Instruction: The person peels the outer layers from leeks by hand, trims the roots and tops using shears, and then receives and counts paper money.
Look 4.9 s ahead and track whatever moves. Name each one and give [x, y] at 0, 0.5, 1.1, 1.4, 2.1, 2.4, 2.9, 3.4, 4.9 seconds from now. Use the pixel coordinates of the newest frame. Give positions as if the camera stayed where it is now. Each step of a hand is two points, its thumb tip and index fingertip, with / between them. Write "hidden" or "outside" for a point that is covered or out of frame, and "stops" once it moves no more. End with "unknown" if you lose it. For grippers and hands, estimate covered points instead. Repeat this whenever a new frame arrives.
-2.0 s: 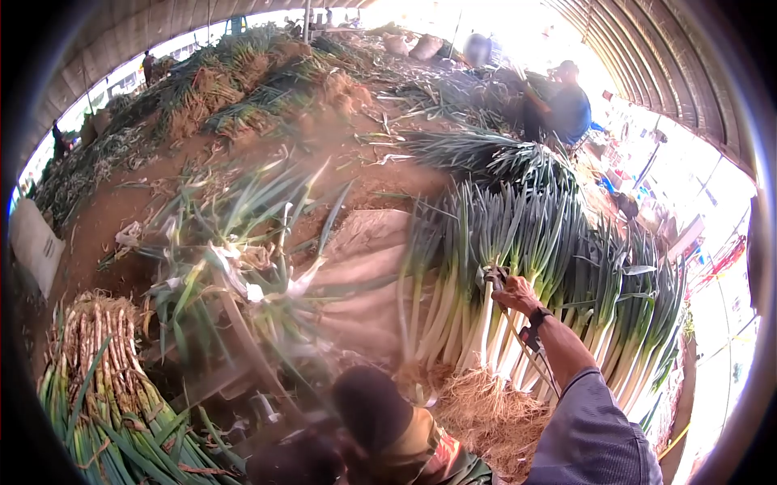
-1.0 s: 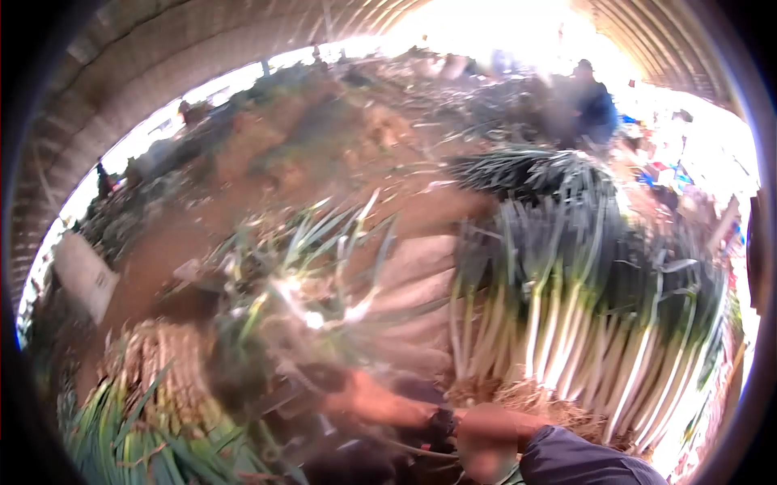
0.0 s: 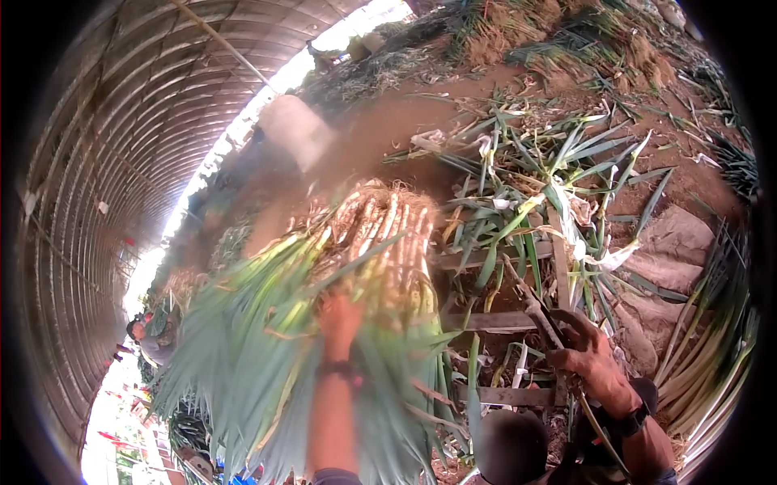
metal trigger tool with hose: [544, 325] [536, 326] [538, 332] [545, 331] [538, 337] [540, 340] [550, 342] [543, 346] [536, 351]
leek with thick white stalk: hidden [417, 251] [433, 257] [441, 281] [498, 323] stops
left hand: [359, 302]/[332, 288] [365, 309]/[349, 294] [391, 328]/[381, 315] [450, 345]/[443, 326] [422, 332]/[414, 329] [381, 334]/[356, 306] [379, 313]/[364, 320] [365, 342]/[328, 314] [429, 367]/[402, 362]
right hand: [557, 362]/[555, 315] [546, 360]/[547, 316] [550, 371]/[548, 322] [549, 366]/[551, 320] [544, 372]/[546, 326] [546, 377]/[548, 330] [552, 380]/[555, 332] [549, 388]/[551, 340] [535, 388]/[541, 340]

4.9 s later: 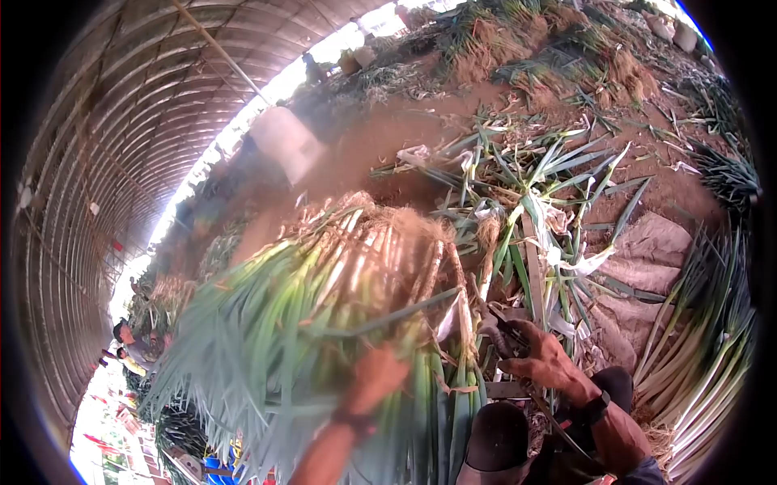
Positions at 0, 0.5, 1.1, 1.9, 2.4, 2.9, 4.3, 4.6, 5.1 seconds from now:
metal trigger tool with hose: [504, 336] [513, 334] [515, 336] [526, 325] [533, 330] [529, 337] [534, 406] [541, 389] [529, 357]
leek with thick white stalk: [465, 315] [465, 315] [465, 315] [465, 315] [465, 315] [465, 315] [494, 339] [491, 341] [493, 331]
left hand: [410, 359]/[385, 355] [402, 355]/[388, 350] [469, 345]/[458, 339] [512, 344]/[500, 313] [496, 366]/[499, 351] [397, 284]/[377, 270] [490, 386]/[476, 373] [486, 382]/[475, 372] [491, 382]/[486, 375]
right hand: [504, 368]/[509, 328] [510, 366]/[514, 329] [511, 371]/[521, 324] [526, 357]/[534, 312] [531, 356]/[538, 326] [529, 364]/[531, 335] [541, 439]/[543, 402] [545, 421]/[551, 385] [535, 384]/[533, 339]

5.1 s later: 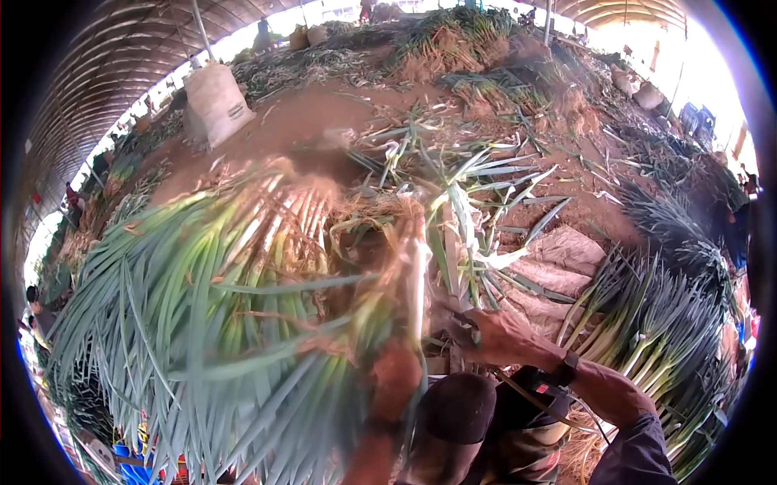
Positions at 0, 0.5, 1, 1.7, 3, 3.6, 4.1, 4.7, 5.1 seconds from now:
metal trigger tool with hose: [456, 325] [445, 291] [462, 312] [438, 367] [427, 371] [431, 369] [419, 319] [422, 277] [432, 317]
leek with thick white stalk: [416, 301] [417, 292] [418, 283] [435, 301] stops
leek with straight white stalk: hidden hidden hidden hidden [379, 302] [378, 300] [385, 281] [384, 275] [369, 251]
tangled straw twine: [328, 346] [328, 346] [328, 346] hidden [116, 348] [121, 360] stops
left hand: [410, 356]/[403, 349] [420, 338]/[404, 332] [420, 326]/[402, 310] [356, 353]/[348, 323] [194, 355]/[181, 332] [336, 329]/[333, 323] [355, 334]/[349, 327] [352, 332]/[347, 324] [338, 309]/[328, 294]
right hand: [465, 351]/[460, 308] [458, 310]/[444, 267] [467, 334]/[459, 298] [448, 391]/[427, 354] [429, 387]/[408, 350] [431, 384]/[412, 352] [426, 350]/[424, 314] [429, 303]/[434, 277] [443, 332]/[430, 318]

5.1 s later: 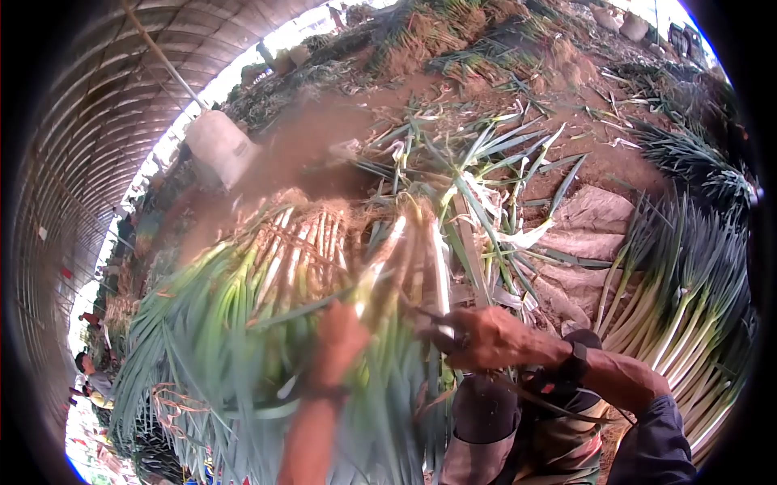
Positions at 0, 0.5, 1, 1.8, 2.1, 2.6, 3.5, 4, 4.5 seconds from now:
metal trigger tool with hose: [437, 330] [429, 339] [431, 309] [416, 367] [419, 396] [443, 363] [431, 384] [428, 331] [427, 297]
leek with straight white stalk: [374, 272] [380, 286] [386, 281] [348, 329] [326, 333] [292, 299] [326, 306] stops
left hand: [361, 329]/[351, 316] [365, 349]/[355, 332] [373, 350]/[365, 341] [351, 374]/[334, 358] [333, 382]/[316, 369] [321, 346]/[309, 326] [390, 354]/[373, 345] [388, 358]/[378, 347] [388, 357]/[376, 340]
right hand: [451, 343]/[435, 331] [439, 366]/[418, 326] [435, 328]/[427, 304] [431, 404]/[420, 367] [433, 409]/[401, 379] [455, 377]/[434, 352] [439, 410]/[426, 386] [437, 362]/[435, 327] [429, 324]/[440, 299]

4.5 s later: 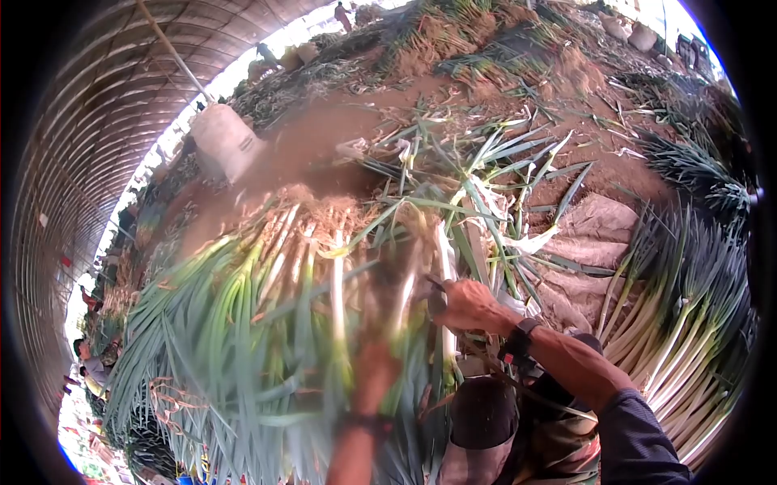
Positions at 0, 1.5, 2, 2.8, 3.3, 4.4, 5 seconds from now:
metal trigger tool with hose: [436, 298] [459, 358] [456, 365] [444, 312] [441, 286] [475, 325] hidden
slender leek with green leaves: [406, 295] [389, 294] stops
left hand: [393, 358]/[381, 341] [414, 352]/[408, 347] [417, 347]/[411, 347] [420, 330]/[411, 334] [424, 330]/[412, 330] [433, 355]/[419, 337] [456, 347]/[446, 345]
right hand: [438, 325]/[449, 301] [470, 385]/[472, 360] [462, 376]/[457, 364] [454, 341]/[461, 313] [440, 294]/[445, 272] [489, 351]/[478, 310] [454, 330]/[463, 322]

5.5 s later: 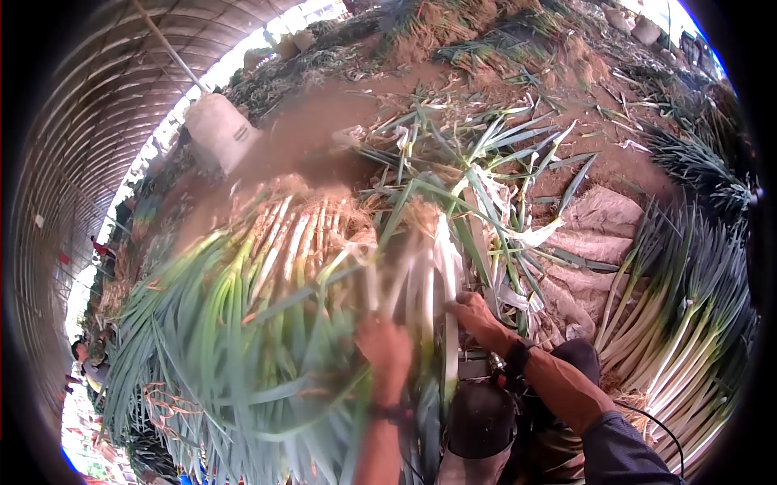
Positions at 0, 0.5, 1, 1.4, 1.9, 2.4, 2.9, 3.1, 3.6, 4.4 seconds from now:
leek with thick white stalk: [450, 315] [452, 295] [459, 291] [467, 306] [457, 316] [502, 386] stops
leek with straight white stalk: [371, 291] [383, 282] [397, 278] [397, 290] [401, 303] [443, 286] [443, 324] [447, 342] [378, 484] outside
thin leek with brownish skin: [427, 303] [427, 303] [423, 283] [419, 289] [420, 281] hidden hidden hidden hidden hidden
left hand: [402, 330]/[387, 317] [391, 329]/[370, 318] [396, 335]/[373, 318] [396, 340]/[388, 339] [398, 355]/[400, 349] [433, 349]/[427, 337] [425, 359]/[383, 351] [430, 370]/[390, 349] [417, 396]/[379, 369] [419, 411]/[403, 376]
right hand: [449, 307]/[447, 313] [430, 312]/[441, 319] [424, 323]/[435, 324] [423, 322]/[433, 328] [432, 321]/[417, 321] [426, 343]/[404, 327] [428, 335]/[424, 281] [427, 293]/[429, 251] [444, 231]/[438, 217] [466, 282]/[471, 259]

